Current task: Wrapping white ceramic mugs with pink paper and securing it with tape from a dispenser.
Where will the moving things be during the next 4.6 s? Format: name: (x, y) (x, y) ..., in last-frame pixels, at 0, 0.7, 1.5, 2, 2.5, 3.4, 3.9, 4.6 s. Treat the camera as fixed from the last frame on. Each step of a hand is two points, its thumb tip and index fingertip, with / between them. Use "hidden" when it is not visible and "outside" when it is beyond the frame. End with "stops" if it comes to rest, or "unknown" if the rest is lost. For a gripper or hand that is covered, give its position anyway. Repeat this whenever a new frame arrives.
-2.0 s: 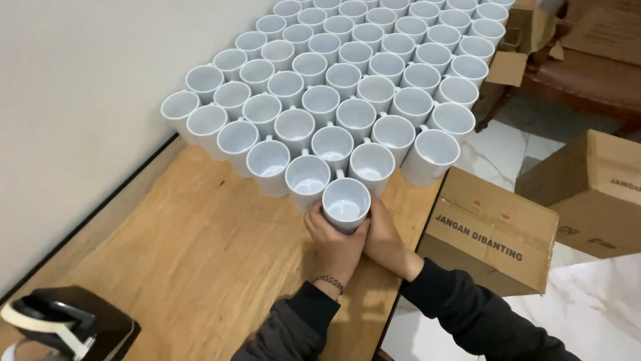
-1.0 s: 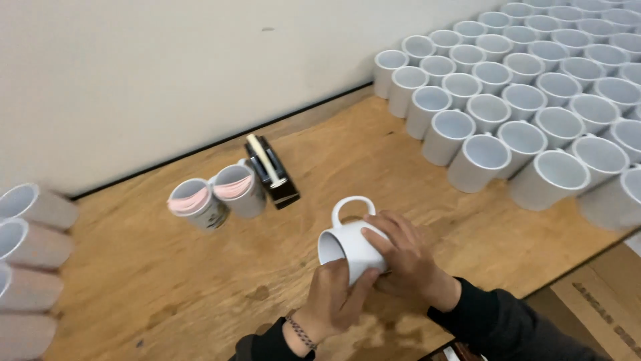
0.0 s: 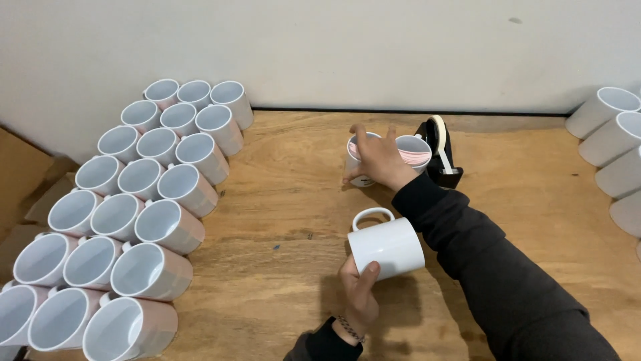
plain white ceramic mug: (387, 249) (380, 246) (381, 246) (380, 244) (382, 245) (382, 243) (382, 244) (398, 260)
pink paper sheet: hidden hidden (363, 141) (367, 140) (367, 138) (370, 132) (393, 137) (436, 249)
left hand: (375, 262)/(381, 240) (370, 262)/(376, 244) (373, 264)/(375, 241) (371, 263)/(373, 241) (371, 265)/(373, 244) (371, 263)/(377, 241) (371, 264)/(372, 240) (366, 275)/(395, 252)
right hand: (343, 187)/(354, 135) (363, 146)/(362, 131) (363, 134)/(364, 124) (362, 135)/(359, 138) (366, 134)/(368, 137) (369, 121)/(365, 121) (382, 134)/(380, 140) (409, 228)/(408, 238)

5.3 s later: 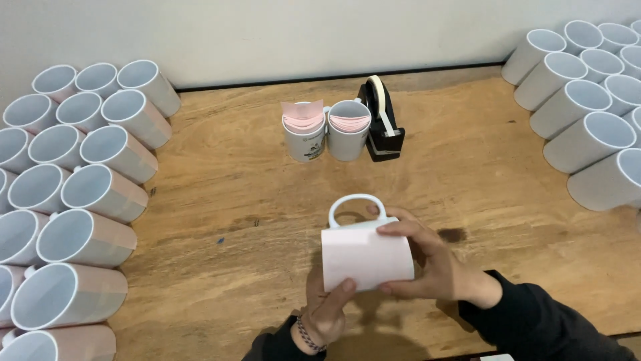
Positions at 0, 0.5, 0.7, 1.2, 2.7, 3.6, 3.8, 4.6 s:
plain white ceramic mug: (367, 253) (390, 263) (389, 262) (390, 262) (386, 263) stops
pink paper sheet: (367, 259) (392, 278) (393, 279) (392, 282) (388, 279) stops
left hand: (350, 280)/(362, 255) (373, 270)/(389, 264) (371, 268)/(386, 256) (374, 277)/(388, 263) (378, 266)/(393, 250) (378, 265)/(390, 252) (375, 270)/(388, 260) (371, 271)/(383, 260)
right hand: (384, 289)/(381, 233) (407, 304)/(412, 266) (413, 304)/(423, 263) (416, 303)/(425, 275) (417, 305)/(423, 266) (418, 294)/(424, 262) stops

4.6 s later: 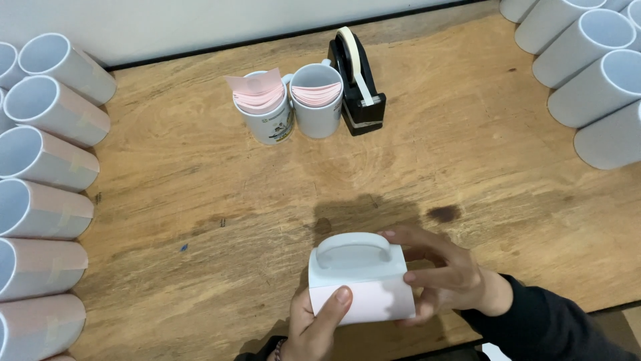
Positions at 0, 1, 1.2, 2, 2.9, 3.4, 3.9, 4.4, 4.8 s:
plain white ceramic mug: (361, 280) (352, 270) (354, 270) (354, 269) (355, 274) stops
pink paper sheet: (364, 302) (355, 281) (357, 282) (357, 282) (360, 293) (361, 295) (363, 294) (362, 295) (363, 300)
left hand: (345, 292)/(361, 270) (333, 264)/(350, 258) (335, 265)/(349, 259) (333, 266)/(349, 255) (342, 284)/(358, 288) (344, 285)/(363, 275) (346, 283)/(362, 273) (345, 283)/(359, 265) (343, 283)/(360, 271)
right hand: (404, 323)/(408, 278) (392, 310)/(383, 250) (393, 311)/(385, 249) (401, 309)/(389, 245) (398, 313)/(396, 270) (398, 310)/(399, 275) (404, 314)/(400, 270) (396, 311)/(404, 271) (397, 316)/(399, 275)

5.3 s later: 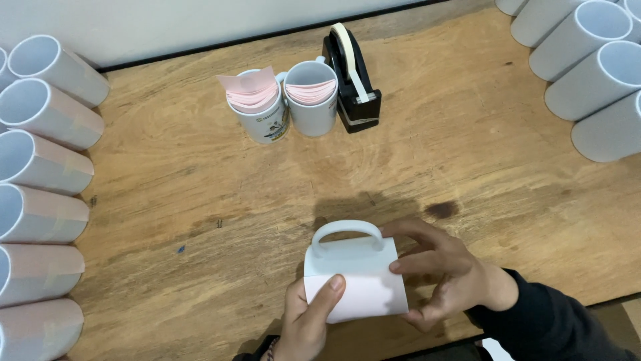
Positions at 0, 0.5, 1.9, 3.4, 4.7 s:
plain white ceramic mug: (355, 275) (354, 274) (351, 275) (338, 271) (338, 287)
pink paper sheet: (359, 296) (358, 293) (359, 298) (348, 295) (346, 307)
small piece of tape: hidden hidden hidden (367, 109) (354, 286)
left hand: (337, 280)/(354, 268) (338, 277)/(355, 269) (336, 285)/(352, 270) (323, 280)/(341, 255) (330, 297)/(348, 263)
right hand: (395, 312)/(391, 272) (398, 307)/(391, 266) (441, 241)/(419, 185) (367, 104)/(367, 106) (360, 275)/(355, 281)

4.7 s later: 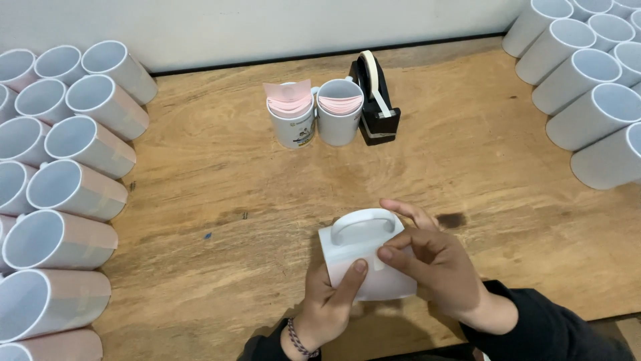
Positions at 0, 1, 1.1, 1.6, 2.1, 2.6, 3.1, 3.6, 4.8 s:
plain white ceramic mug: (366, 259) (367, 260) (368, 262) (366, 262) (366, 256) (363, 254) (367, 252) (375, 235) (375, 237)
pink paper sheet: (372, 277) (371, 283) (373, 285) (371, 284) (370, 274) (365, 267) (369, 262) (375, 236) (375, 238)
small piece of tape: (379, 261) (375, 256) (378, 259) (374, 259) (368, 249) (363, 243) (366, 230) (376, 208) (378, 208)
left hand: (360, 263)/(375, 240) (362, 271)/(381, 267) (364, 272)/(385, 258) (364, 276)/(378, 281) (355, 258)/(368, 242) (354, 257)/(362, 239) (362, 264)/(364, 240) (364, 254)/(360, 229) (364, 256)/(362, 233)
right hand: (384, 251)/(379, 256) (377, 257)/(403, 229) (379, 267)/(397, 260) (381, 270)/(372, 254) (384, 300)/(392, 237) (393, 291)/(397, 249) (395, 289)/(397, 228) (405, 262)/(407, 206) (400, 273)/(407, 202)

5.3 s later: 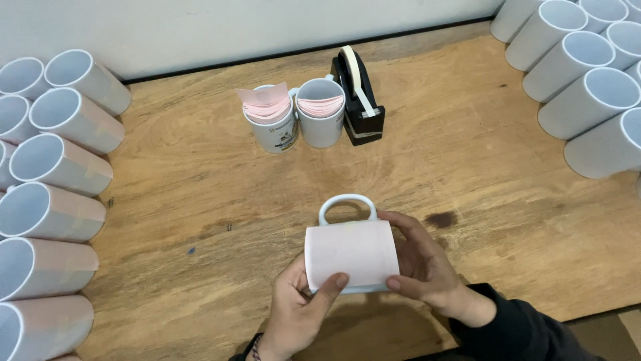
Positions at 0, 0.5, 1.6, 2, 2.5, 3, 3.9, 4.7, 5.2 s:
plain white ceramic mug: (352, 255) (350, 256) (328, 251) (328, 250) (325, 252) (321, 248) stops
pink paper sheet: (352, 255) (350, 257) (328, 246) (328, 246) (324, 248) (321, 243) stops
small piece of tape: (352, 223) (349, 224) (321, 220) (319, 221) (315, 222) (310, 217) stops
small piece of tape: hidden hidden hidden (368, 109) (369, 123) (369, 126) (347, 281) (341, 275) (340, 272)
left hand: (343, 276)/(339, 247) (344, 278)/(338, 249) (321, 267)/(319, 242) (320, 268)/(318, 243) (317, 269)/(318, 241) (312, 264)/(311, 240) (321, 270)/(315, 248) (326, 275)/(320, 259) (326, 273)/(323, 261)
right hand: (387, 279)/(379, 216) (386, 282)/(382, 224) (372, 104)/(370, 113) (367, 102)/(370, 103) (369, 120)/(372, 119) (367, 122)/(369, 130) (356, 285)/(376, 212) (347, 273)/(347, 273) (345, 268)/(373, 244)

